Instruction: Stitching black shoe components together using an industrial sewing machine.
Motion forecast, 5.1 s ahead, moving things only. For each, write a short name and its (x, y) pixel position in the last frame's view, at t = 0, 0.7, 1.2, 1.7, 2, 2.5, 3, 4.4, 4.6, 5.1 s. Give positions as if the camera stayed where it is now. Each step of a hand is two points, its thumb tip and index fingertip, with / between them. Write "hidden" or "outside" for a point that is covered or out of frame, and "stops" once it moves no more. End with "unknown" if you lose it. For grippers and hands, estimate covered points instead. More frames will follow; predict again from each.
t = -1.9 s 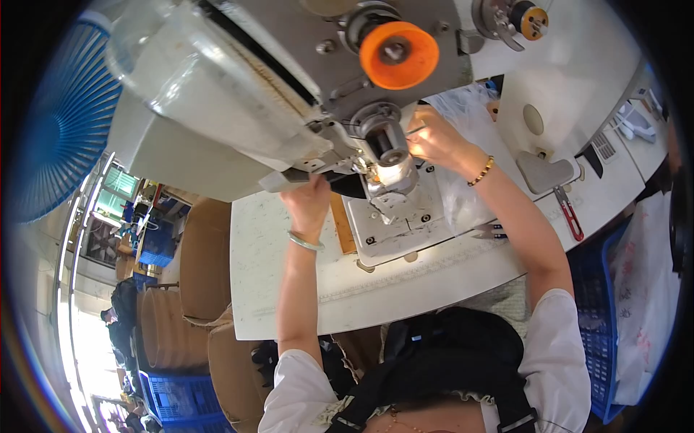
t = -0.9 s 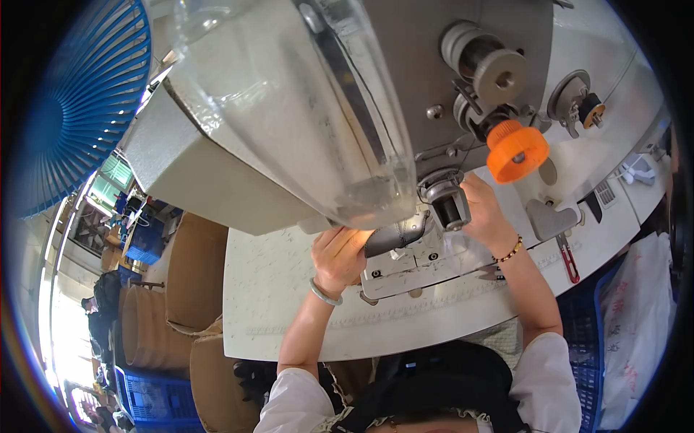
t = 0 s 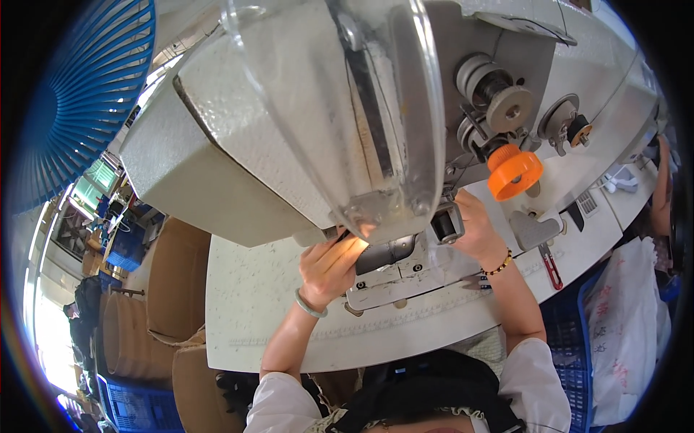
black shoe upper with white label: (384, 253) (384, 262) (383, 245) (384, 246) (385, 247) (384, 241) (378, 243) (365, 227) (366, 230) (302, 232)
left hand: (354, 250)/(361, 239) (352, 253)/(361, 243) (350, 243)/(359, 233) (354, 250)/(372, 240) (354, 247)/(367, 240) (357, 246)/(367, 240) (346, 246)/(361, 237) (350, 229)/(354, 225) (350, 234)/(354, 226) (254, 216)/(247, 206)
right hand: (431, 221)/(422, 212) (431, 212)/(424, 207) (428, 214)/(417, 207) (425, 229)/(418, 223) (427, 230)/(422, 224) (413, 249)/(415, 235) (403, 247)/(413, 233) (410, 234)/(413, 221) (407, 235)/(416, 225) (436, 276)/(436, 260)

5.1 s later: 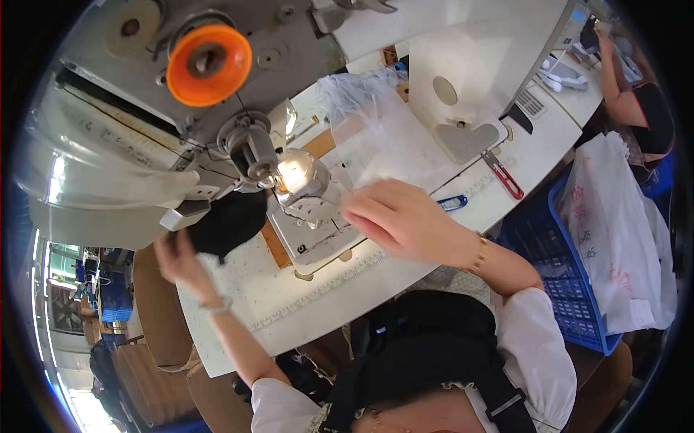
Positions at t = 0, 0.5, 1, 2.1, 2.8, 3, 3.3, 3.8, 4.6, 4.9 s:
black shoe upper with white label: (228, 224) (325, 322) (338, 315) (327, 311) (325, 307) (323, 304) (323, 298) (241, 319) hidden hidden
blue-handled thread snips: (449, 205) (438, 218) (373, 267) (317, 277) (300, 277) (298, 271) (297, 260) (439, 214) (416, 196) (422, 198)
left hand: (179, 227)/(170, 220) (285, 281)/(282, 268) (306, 273)/(313, 261) (292, 316)/(282, 287) (288, 298)/(287, 288) (287, 298)/(287, 288) (275, 291)/(282, 283) (207, 338)/(213, 320) (296, 409)/(296, 409) (357, 400)/(348, 401)
right hand: (355, 226)/(351, 209) (447, 217)/(444, 211) (382, 277)/(359, 255) (319, 293)/(304, 265) (307, 286)/(295, 267) (303, 280)/(294, 264) (299, 273)/(290, 249) (428, 193)/(424, 169) (409, 198)/(402, 181) (340, 284)/(329, 279)

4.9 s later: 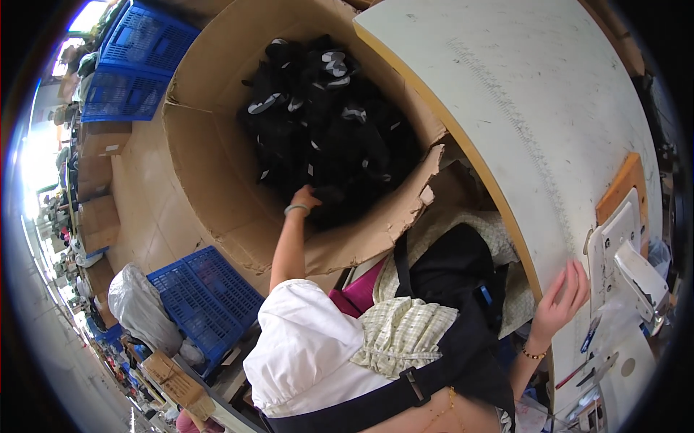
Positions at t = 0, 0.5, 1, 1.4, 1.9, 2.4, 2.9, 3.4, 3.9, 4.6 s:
black shoe upper with white label: (327, 196) (325, 180) (596, 249) (624, 262) (666, 242) (636, 296) (577, 313) (573, 314) (664, 230) (648, 234)
left hand: (328, 200)/(323, 188) (335, 170)/(331, 154) (516, 284)/(554, 278) (623, 222)/(646, 213) unknown
right hand: (570, 278)/(577, 266) (556, 271)/(559, 253) (545, 322)/(573, 307) (599, 308)/(618, 295) (654, 258)/(664, 230) (641, 288)/(663, 297) (612, 306)/(619, 294) (609, 297)/(625, 281) unknown

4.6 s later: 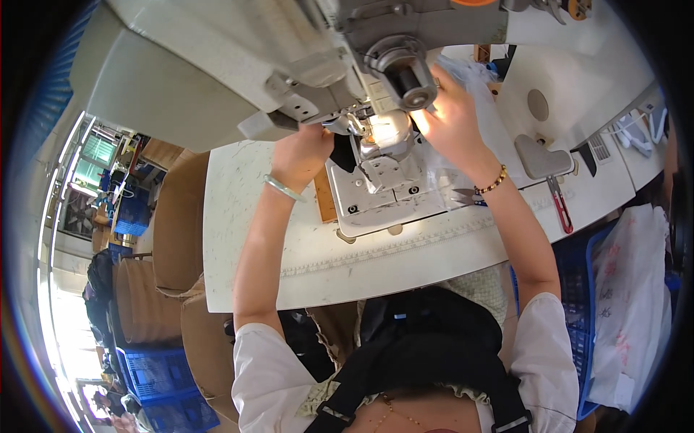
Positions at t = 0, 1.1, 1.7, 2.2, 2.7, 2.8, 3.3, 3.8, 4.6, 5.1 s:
black shoe upper with white label: (343, 152) (351, 158) (361, 153) (374, 154) (373, 162) (375, 163) (372, 162) (370, 165) (359, 168) (347, 165)
left hand: (324, 130)/(323, 115) (327, 157)/(331, 136) (336, 159)/(335, 132) (333, 170)/(342, 136) (337, 172)/(344, 140) (336, 173)/(346, 141) (336, 170)/(341, 143) (335, 174)/(342, 153) (327, 174)/(340, 155) (329, 154)/(333, 144)
right hand: (414, 102)/(402, 91) (417, 128)/(397, 120) (416, 136)/(403, 130) (415, 152)/(421, 146) (423, 162)/(418, 150) (423, 163)/(418, 151) (427, 159)/(415, 146) (425, 155)/(416, 145) (423, 137)/(406, 135) (423, 133)/(405, 126)

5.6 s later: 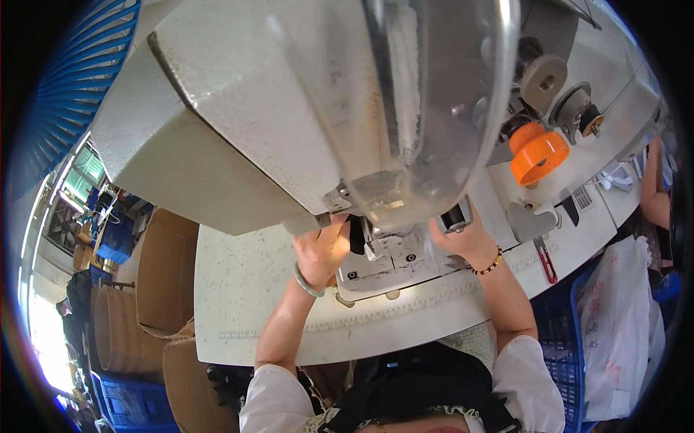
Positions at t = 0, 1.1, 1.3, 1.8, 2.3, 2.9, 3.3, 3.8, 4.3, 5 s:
black shoe upper with white label: (358, 235) hidden hidden (349, 210) (378, 231) (381, 236) (381, 236) (381, 242) (375, 231) (379, 230)
left hand: (343, 219)/(345, 213) (338, 181)/(329, 165) (320, 181)/(315, 184) (327, 217)/(338, 200) (342, 238)/(357, 222) (344, 238)/(360, 224) (342, 241)/(362, 225) (346, 239)/(356, 231) (345, 232)/(357, 222) (346, 233)/(356, 226)
right hand: (428, 212)/(425, 209) (390, 176)/(379, 148) (388, 173)/(381, 152) (410, 193)/(393, 184) (424, 219)/(406, 203) (427, 223)/(417, 210) (431, 220)/(422, 209) (429, 218)/(413, 207) (415, 231)/(412, 212) (398, 240)/(415, 221)

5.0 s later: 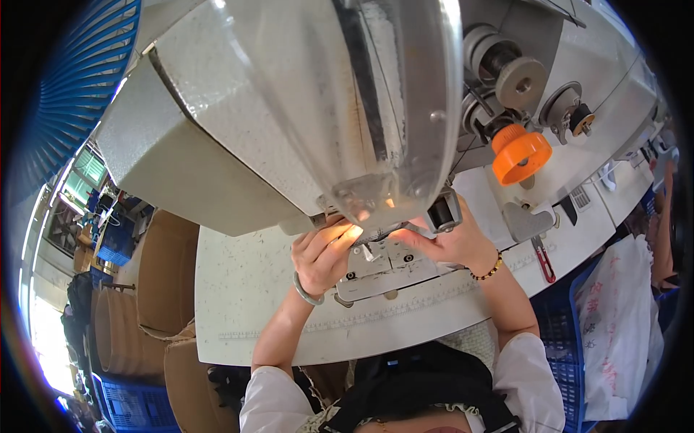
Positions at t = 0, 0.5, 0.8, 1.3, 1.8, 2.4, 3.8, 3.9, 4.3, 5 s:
black shoe upper with white label: (376, 233) (366, 230) hidden hidden hidden (262, 282) (365, 338) (364, 338) (339, 346) (338, 343)
blue-handled thread snips: (471, 266) (471, 266) (471, 266) (471, 266) (471, 266) (472, 263) (352, 287) (347, 288) (311, 315) (310, 315)
left hand: (344, 235)/(353, 228) (342, 232)/(349, 227) (336, 227)/(345, 222) (332, 223)/(338, 219) (335, 220)/(337, 213) (205, 259)/(206, 243) (343, 269)/(352, 266) (340, 270)/(351, 266) (310, 263)/(341, 259) (305, 317)/(305, 304)
right hand: (395, 242)/(411, 223) (397, 235)/(406, 225) (397, 227)/(408, 221) (400, 221)/(405, 213) (397, 221)/(400, 213) (463, 281)/(461, 270) (382, 288)/(364, 265) (376, 289)/(359, 266) (339, 319)/(332, 299) (332, 315)/(324, 292)

